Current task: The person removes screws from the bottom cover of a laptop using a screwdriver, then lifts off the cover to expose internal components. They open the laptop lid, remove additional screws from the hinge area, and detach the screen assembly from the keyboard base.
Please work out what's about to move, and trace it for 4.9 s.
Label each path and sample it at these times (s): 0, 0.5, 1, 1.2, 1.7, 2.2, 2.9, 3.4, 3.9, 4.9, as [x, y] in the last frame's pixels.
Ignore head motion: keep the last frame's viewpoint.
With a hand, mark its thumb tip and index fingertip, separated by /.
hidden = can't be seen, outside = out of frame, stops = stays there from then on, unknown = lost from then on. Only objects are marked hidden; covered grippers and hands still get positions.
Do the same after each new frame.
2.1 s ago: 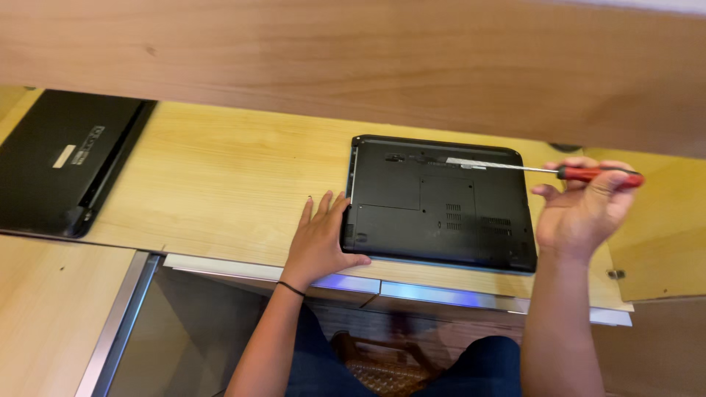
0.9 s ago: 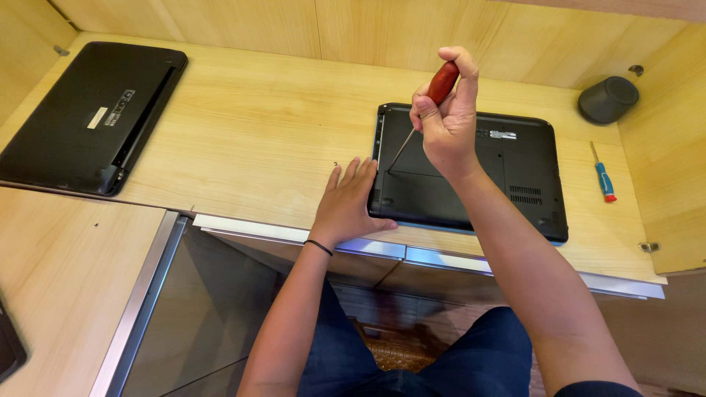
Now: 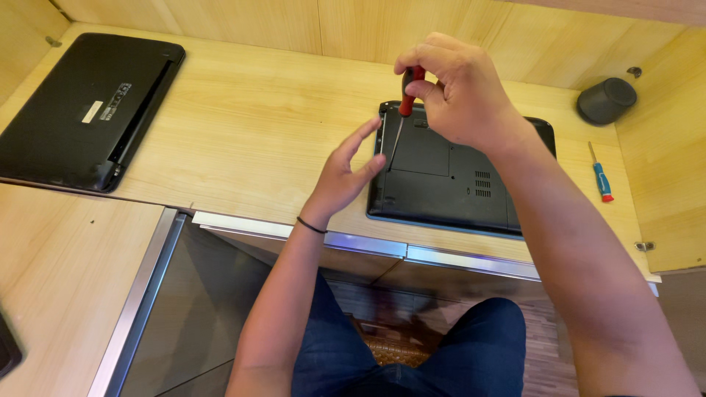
red-handled screwdriver: [406, 110] [404, 112] [416, 107] [414, 106] [416, 121] [419, 104] [411, 113] [413, 99] [414, 114] [420, 114]
left hand: [384, 157]/[379, 120] [416, 111]/[406, 105] [425, 113]/[416, 107] [424, 106]/[416, 102] [428, 107]/[425, 84] [425, 116]/[412, 101] [419, 116]/[410, 106] [411, 112]/[398, 105] [412, 122]/[405, 110] [402, 120]/[422, 111]
right hand: [416, 83]/[400, 75] [408, 69]/[417, 69] [412, 66]/[437, 81] [422, 67]/[417, 66] [410, 65]/[437, 71] [420, 79]/[436, 83] [424, 75]/[434, 88] [417, 88]/[418, 84] [407, 88]/[414, 76] [440, 101]/[420, 96]

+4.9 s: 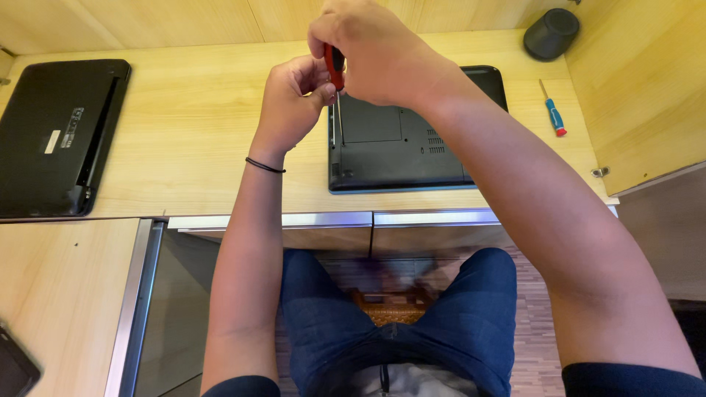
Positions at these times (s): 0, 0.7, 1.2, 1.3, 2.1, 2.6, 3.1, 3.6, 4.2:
red-handled screwdriver: [338, 85] [340, 71] [331, 76] [333, 67] [342, 105] [402, 52] [566, 36] [537, 85] [517, 90]
small blue screwdriver: [553, 110] [553, 110] [553, 110] [553, 110] [553, 110] [553, 110] [553, 110] [548, 102] [543, 91]
left hand: [327, 94]/[341, 81] [341, 93]/[327, 91] [334, 83]/[320, 86] [342, 81]/[326, 76] [350, 91]/[338, 81] [340, 148]/[345, 140] [341, 142]/[342, 147] [344, 151]/[343, 152] [342, 154]/[347, 147]
right hand: [351, 69]/[328, 68] [321, 66]/[315, 54] [344, 69]/[316, 45] [324, 58]/[318, 40] [335, 77]/[331, 73] [417, 29]/[408, 33] [596, 33]/[589, 22] [541, 108]/[548, 94] [540, 104]/[543, 102]

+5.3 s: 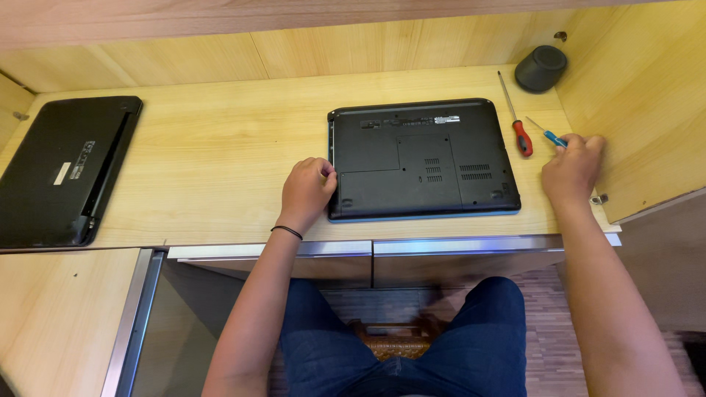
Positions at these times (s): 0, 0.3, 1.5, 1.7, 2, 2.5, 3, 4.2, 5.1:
small blue screwdriver: [550, 136] [552, 137] [445, 100] [438, 95] [416, 88] [396, 83] [382, 86] [395, 95] [384, 100]
left hand: [331, 176]/[330, 178] [330, 176]/[331, 178] [254, 172]/[253, 159] [275, 177]/[280, 165] [376, 183]/[380, 174] [413, 213]/[392, 164] [411, 212]/[390, 165] [431, 215]/[413, 143] [407, 175]/[378, 125]
right hand: [562, 151]/[562, 142] [564, 150]/[563, 142] [456, 97]/[478, 81] [450, 93]/[472, 75] [426, 88]/[445, 59] [408, 88]/[421, 55] [394, 92]/[395, 61] [396, 96]/[394, 74] [378, 101]/[379, 73]

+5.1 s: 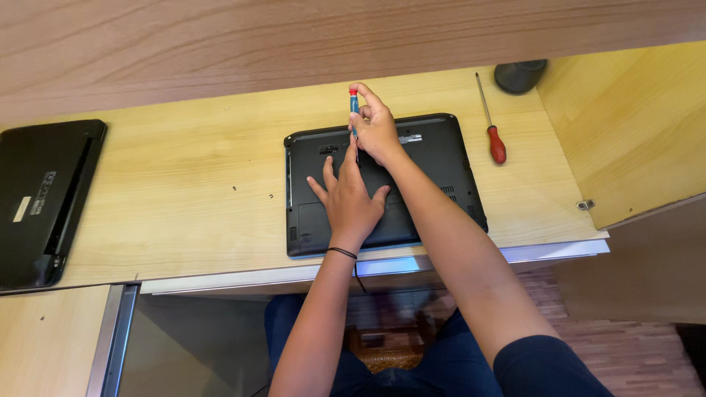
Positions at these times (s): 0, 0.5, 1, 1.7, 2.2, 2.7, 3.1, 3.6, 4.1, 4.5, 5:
small blue screwdriver: [355, 119] [382, 113] [413, 110] [446, 141] [456, 163] [462, 183] [462, 185] [459, 188] [453, 164] [450, 176] [455, 174]
black L-shaped cover panel: [393, 206] [393, 206] [393, 206] [393, 206] [393, 206] [393, 206] [393, 206] [393, 206] [393, 206] [388, 194] [329, 172]
left hand: [386, 194]/[352, 144] [387, 192]/[360, 148] [392, 187]/[372, 151] [394, 186]/[380, 154] [397, 180]/[384, 158] [394, 179]/[384, 161] [387, 166]/[377, 152] [387, 161]/[376, 151] [387, 157]/[377, 149] [390, 148]/[381, 148] [295, 113]/[301, 110]
right hand: [353, 114]/[352, 85] [381, 108]/[385, 77] [411, 105]/[413, 76] [444, 132]/[459, 111] [454, 156]/[468, 134] [461, 174]/[478, 151] [462, 176]/[485, 158] [458, 180]/[477, 163] [454, 155]/[466, 138] [448, 167]/[459, 147] [458, 161]/[475, 142]

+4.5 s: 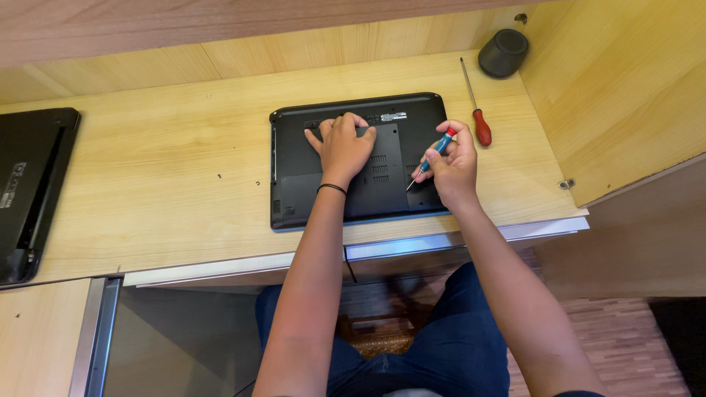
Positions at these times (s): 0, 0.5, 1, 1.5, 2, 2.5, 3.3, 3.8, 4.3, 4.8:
black and blue laptop: [371, 161] [371, 161] [371, 161] [371, 161] [371, 161] [371, 161] [371, 161] [363, 159] [379, 152] [409, 136]
small blue screwdriver: [434, 156] [438, 153] [447, 153] [525, 131] [508, 126] stops
black L-shaped cover panel: [373, 176] [314, 154] [170, 176] [161, 183] stops
left hand: [374, 131]/[365, 132] [277, 94]/[282, 92] [111, 178]/[118, 173] [105, 183]/[100, 175] [225, 196]/[224, 177] [302, 235]/[285, 178] [341, 239]/[339, 220] [347, 221]/[340, 220] [354, 216]/[346, 208] [334, 127]/[322, 125]
right hand: [431, 148]/[442, 129] [441, 142]/[457, 123] [450, 138]/[472, 118] [521, 136]/[523, 115] [491, 149]/[479, 140] [474, 153]/[468, 145] [461, 190]/[467, 166] [420, 239]/[404, 228] [403, 243]/[402, 216] [405, 242]/[402, 222]

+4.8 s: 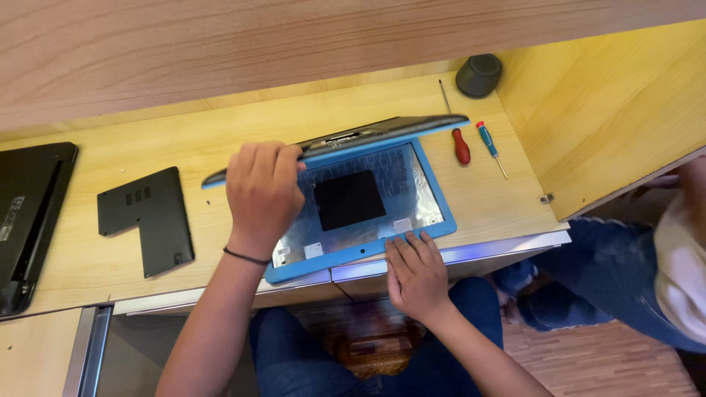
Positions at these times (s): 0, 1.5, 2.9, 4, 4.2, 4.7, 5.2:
black and blue laptop: [351, 171] [338, 157] [362, 163] [326, 165] [329, 166] stops
small blue screwdriver: [490, 147] [518, 129] [464, 69] [521, 63] [538, 64] [535, 99] [505, 115]
left hand: [304, 157]/[296, 154] [278, 96]/[282, 105] [340, 114]/[358, 110] [417, 120]/[432, 91] [418, 122]/[430, 98] [425, 111]/[427, 107] [429, 109]/[423, 110]
right hand: [388, 262]/[384, 242] [521, 131]/[520, 110] [458, 59]/[510, 21] [516, 58]/[614, 10] [515, 66]/[618, 28] [520, 97]/[595, 85] [494, 111]/[557, 105]

